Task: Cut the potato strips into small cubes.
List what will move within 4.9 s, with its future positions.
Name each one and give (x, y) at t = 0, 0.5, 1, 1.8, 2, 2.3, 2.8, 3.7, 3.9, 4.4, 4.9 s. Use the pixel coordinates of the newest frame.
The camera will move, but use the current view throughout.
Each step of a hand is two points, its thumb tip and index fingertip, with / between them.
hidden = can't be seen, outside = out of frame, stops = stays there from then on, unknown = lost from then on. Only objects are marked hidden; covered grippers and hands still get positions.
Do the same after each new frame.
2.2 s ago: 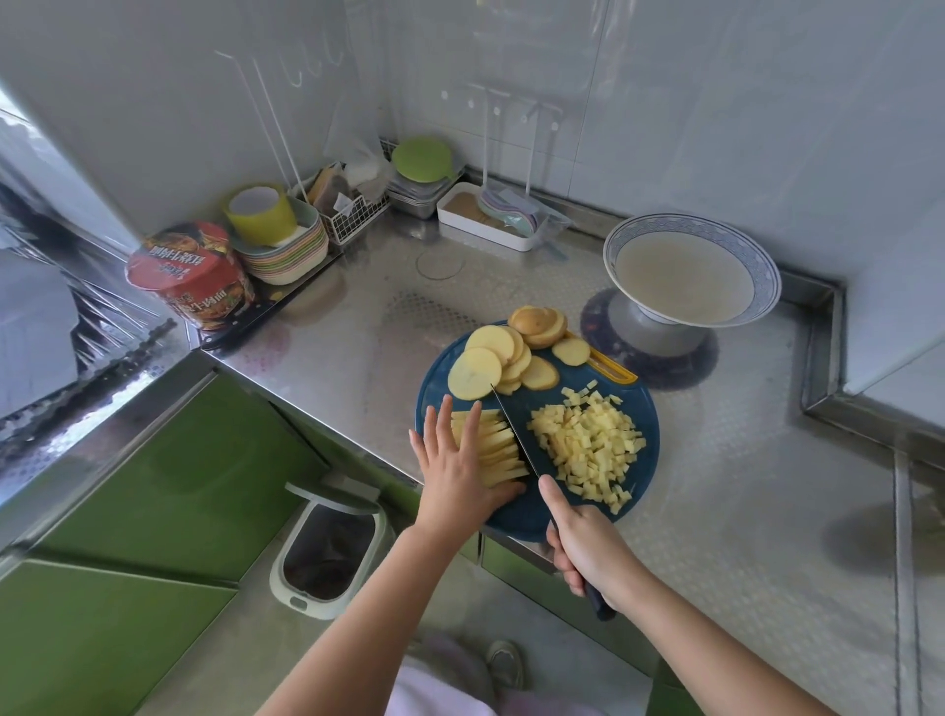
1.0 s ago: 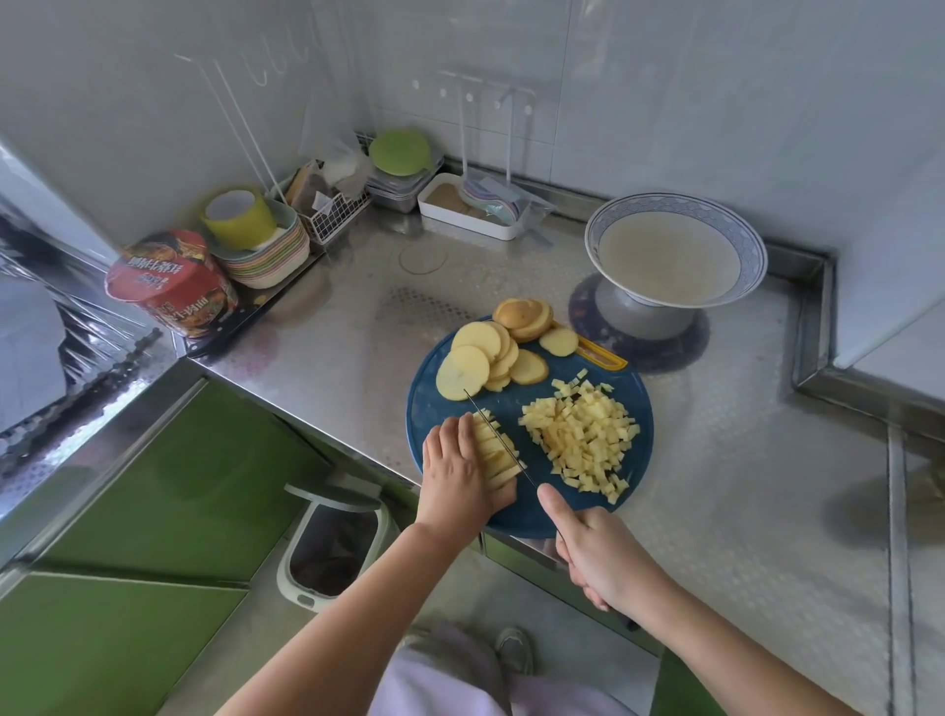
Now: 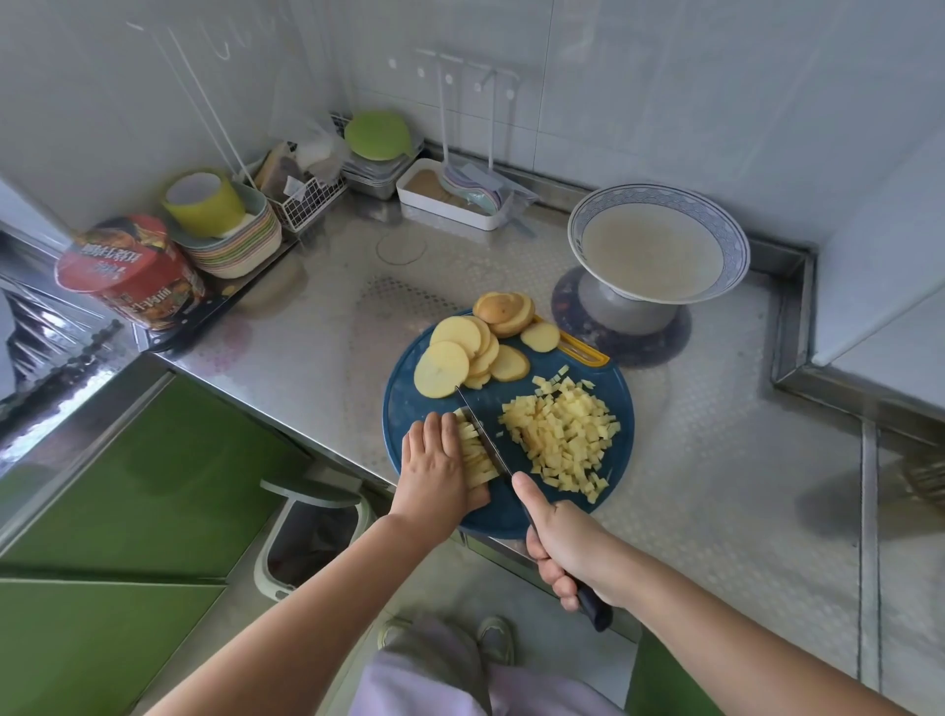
black kitchen knife: (518, 486) (504, 482) (527, 482) (528, 467) (529, 475) (525, 492) (515, 490) (512, 465) (505, 467) (535, 469) (513, 493)
left hand: (489, 476)/(449, 405) (493, 475)/(447, 406) (498, 494)/(442, 420) (506, 471)/(443, 411) (503, 468)/(444, 410) (508, 492)/(440, 439) (513, 481)/(446, 443) (506, 486)/(435, 422) (514, 508)/(439, 448) (510, 471)/(427, 405) (502, 482)/(433, 439)
right hand: (507, 471)/(548, 542) (500, 470)/(528, 540) (528, 468)/(549, 543) (528, 461)/(569, 528) (529, 467)/(571, 536) (524, 483)/(576, 546) (518, 492)/(556, 559) (509, 453)/(553, 522) (500, 456)/(542, 520) (538, 460)/(575, 526) (517, 485)/(573, 556)

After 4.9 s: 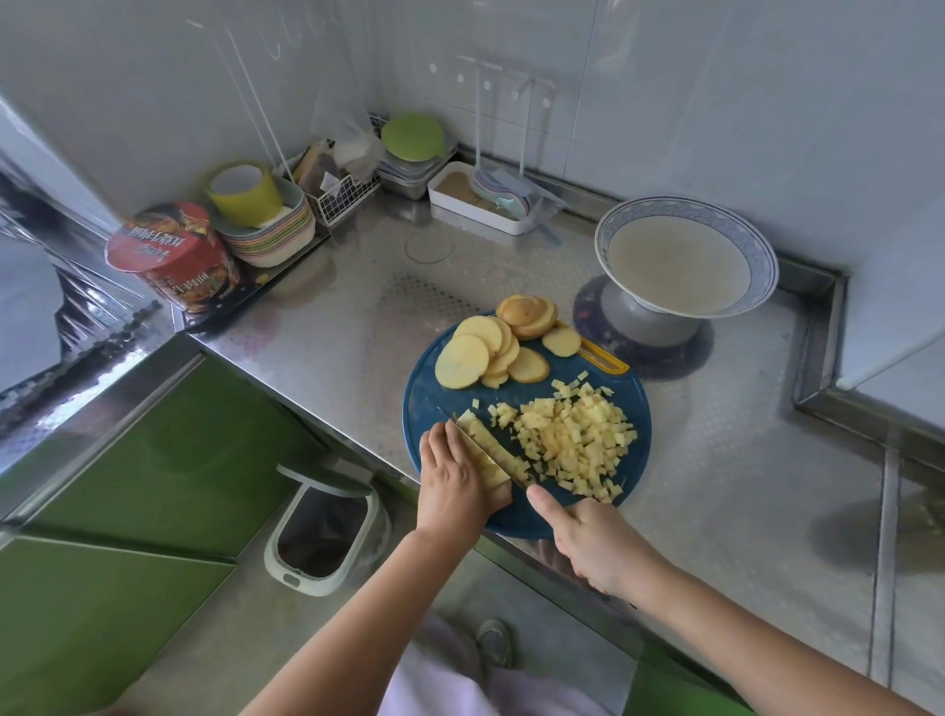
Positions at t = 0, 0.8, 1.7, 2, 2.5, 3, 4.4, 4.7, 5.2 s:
black kitchen knife: (526, 492) (520, 481) (544, 474) (544, 473) (546, 483) (541, 480) (524, 471) (518, 468) (542, 470)
left hand: (515, 481)/(449, 434) (516, 490)/(448, 459) (513, 514)/(455, 443) (516, 474)/(462, 408) (523, 492)/(463, 427) (529, 505)/(461, 429) (512, 479)/(459, 462) (515, 475)/(463, 457) (526, 477)/(456, 409)
right hand: (530, 484)/(582, 558) (517, 472)/(558, 536) (543, 464)/(582, 518) (543, 463)/(582, 521) (550, 473)/(592, 542) (544, 470)/(588, 532) (521, 454)/(558, 527) (517, 460)/(556, 519) (549, 459)/(584, 530)

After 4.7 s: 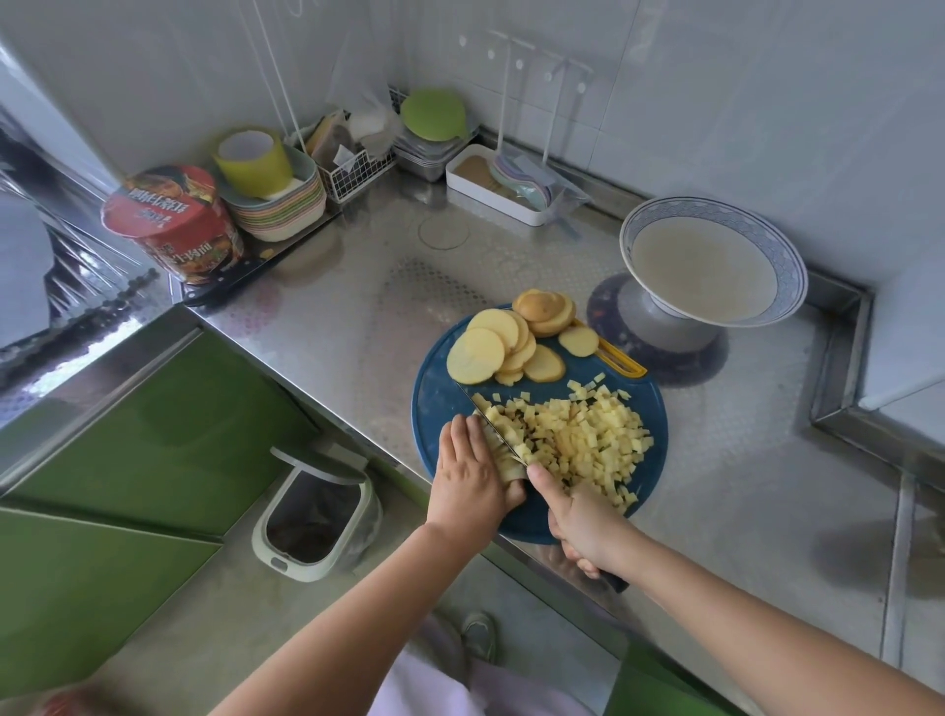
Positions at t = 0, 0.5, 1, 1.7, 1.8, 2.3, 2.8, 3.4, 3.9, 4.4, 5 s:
black kitchen knife: (530, 471) (559, 476) (574, 475) (565, 481) (556, 485) (541, 493) (536, 488) (539, 488) (538, 485) (529, 478) (516, 475)
bunch of potato strips: (501, 450) (504, 456) (507, 456) (499, 453) (497, 452) (492, 454) (490, 459) (485, 465) stops
left hand: (526, 478)/(470, 454) (537, 481)/(468, 405) (522, 486)/(519, 461) (507, 472)/(488, 463) (506, 473)/(486, 466) (505, 472)/(480, 464) (515, 486)/(475, 453) (457, 419)/(445, 400) (457, 424)/(456, 420) (455, 421)/(454, 417) (454, 420)/(453, 411)
right hand: (530, 462)/(567, 526) (567, 465)/(599, 542) (581, 463)/(614, 542) (571, 475)/(602, 551) (564, 480)/(597, 555) (545, 486)/(589, 553) (539, 478)/(584, 546) (540, 482)/(585, 544) (530, 466)/(573, 542) (523, 462)/(569, 545) (513, 465)/(551, 532)

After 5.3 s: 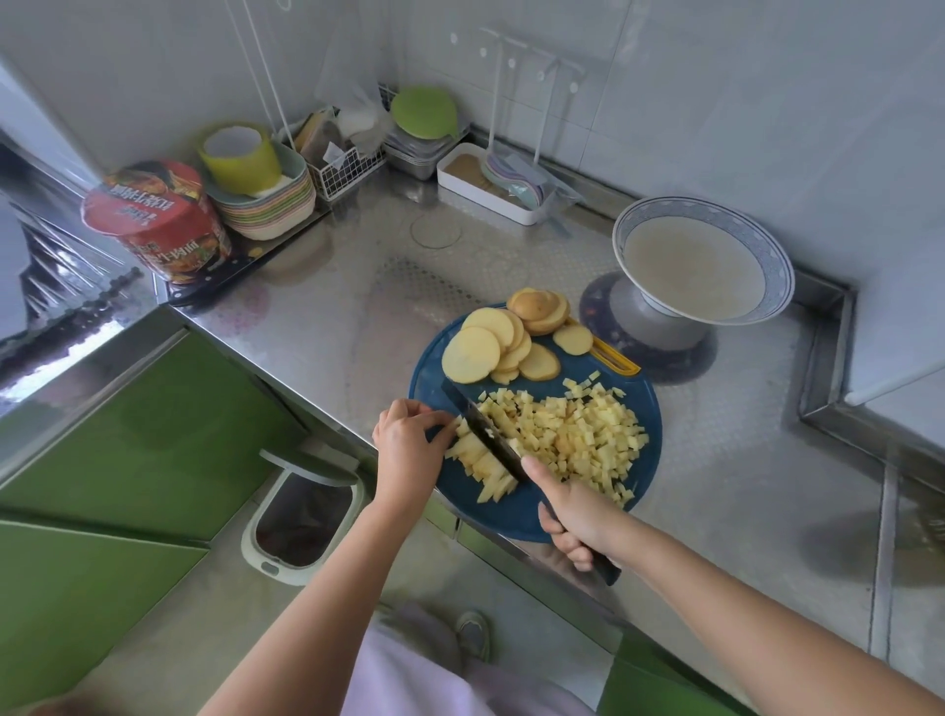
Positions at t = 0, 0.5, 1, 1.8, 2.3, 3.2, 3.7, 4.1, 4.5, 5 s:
black kitchen knife: (520, 469) (521, 470) (513, 486) (506, 482) (513, 479) (506, 496) (496, 496) (483, 484) (496, 486) (503, 512)
left hand: (453, 421)/(453, 412) (446, 417)/(448, 417) (446, 426)/(434, 422) (452, 432)/(448, 435) (452, 431)/(450, 434) (444, 444)/(435, 442) (437, 448)/(432, 447) (437, 449)/(431, 452) (462, 489)/(430, 473) (479, 498)/(446, 525)
right hand: (519, 453)/(558, 519) (526, 455)/(562, 529) (512, 472)/(553, 544) (501, 467)/(545, 535) (511, 459)/(553, 526) (509, 484)/(557, 549) (498, 485)/(550, 549) (480, 468)/(527, 533) (499, 470)/(546, 535) (506, 502)/(570, 559)

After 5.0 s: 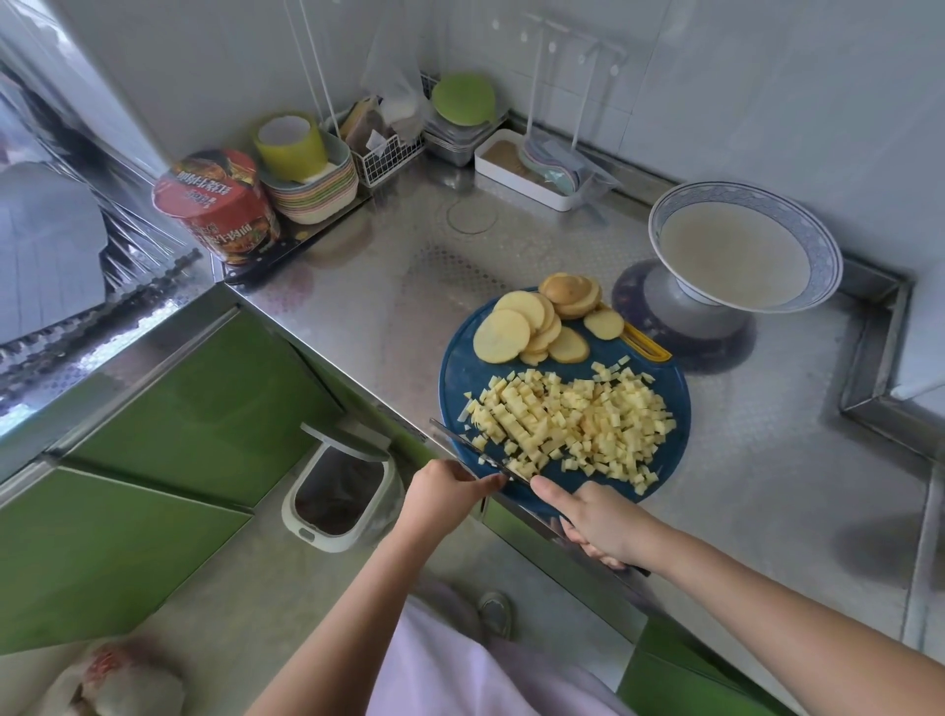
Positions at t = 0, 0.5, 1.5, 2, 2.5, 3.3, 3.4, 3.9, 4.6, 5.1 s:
black kitchen knife: (527, 484) (545, 466) (607, 423) (694, 411) (631, 442) (496, 479) (496, 472) (536, 445) (606, 405) (606, 398)
left hand: (505, 472)/(472, 496) (504, 473)/(491, 505) (578, 462)/(609, 391) (565, 415)/(555, 359) (481, 391)/(489, 353) (417, 387)/(425, 358) (423, 386)/(429, 356) (518, 409)/(509, 351) (595, 396)/(598, 340) (531, 371)/(528, 369)
right hand: (530, 475)/(591, 532) (550, 444)/(592, 509) (636, 436)/(659, 442) (737, 432)/(786, 448) (621, 463)/(682, 501) (499, 455)/(527, 525) (500, 449)/(529, 519) (554, 422)/(565, 505) (623, 394)/(621, 478) (614, 385)/(599, 466)

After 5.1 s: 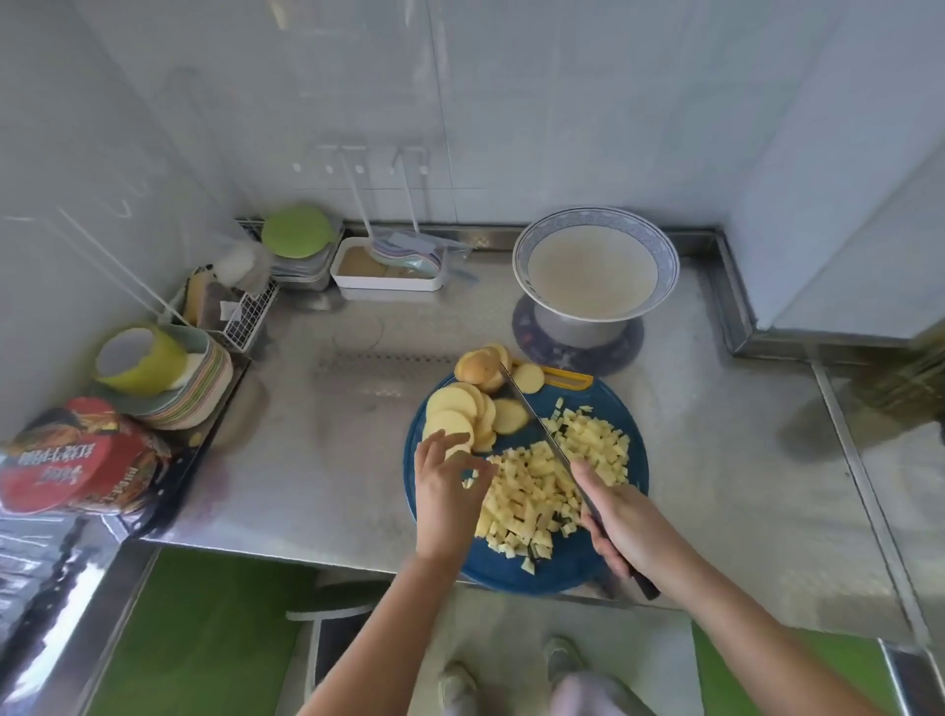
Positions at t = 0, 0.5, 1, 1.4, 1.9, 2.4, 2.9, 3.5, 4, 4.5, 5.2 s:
black kitchen knife: (571, 472) (569, 471) (569, 456) (567, 454) (578, 460) (562, 471) (506, 568) (520, 569) (541, 561) (597, 491) (603, 485)
stack of round potato slices: (459, 416) (466, 422) (475, 419) (473, 412) (450, 398) (457, 430) (441, 417) (446, 423) (454, 433) (449, 457) (449, 457)
pile of diced potato: (543, 484) (543, 484) (543, 484) (543, 484) (543, 484) (543, 484) (549, 481) (561, 476) (572, 472) (557, 478) (557, 478)
left hand: (492, 465)/(488, 465) (467, 474)/(461, 372) (490, 439)/(492, 388) (501, 435)/(489, 392) (481, 399)/(446, 382) (476, 454)/(460, 387) (455, 432)/(447, 396) (465, 430)/(445, 397) (470, 447)/(446, 410) (479, 416)/(442, 404) (501, 431)/(526, 400)
right hand: (572, 459)/(599, 537) (567, 463)/(583, 538) (570, 447)/(584, 519) (568, 447)/(580, 521) (573, 446)/(576, 521) (562, 457)/(571, 538) (509, 547)/(541, 629) (527, 550)/(551, 627) (549, 540)/(565, 623) (599, 479)/(615, 556) (602, 474)/(619, 552)

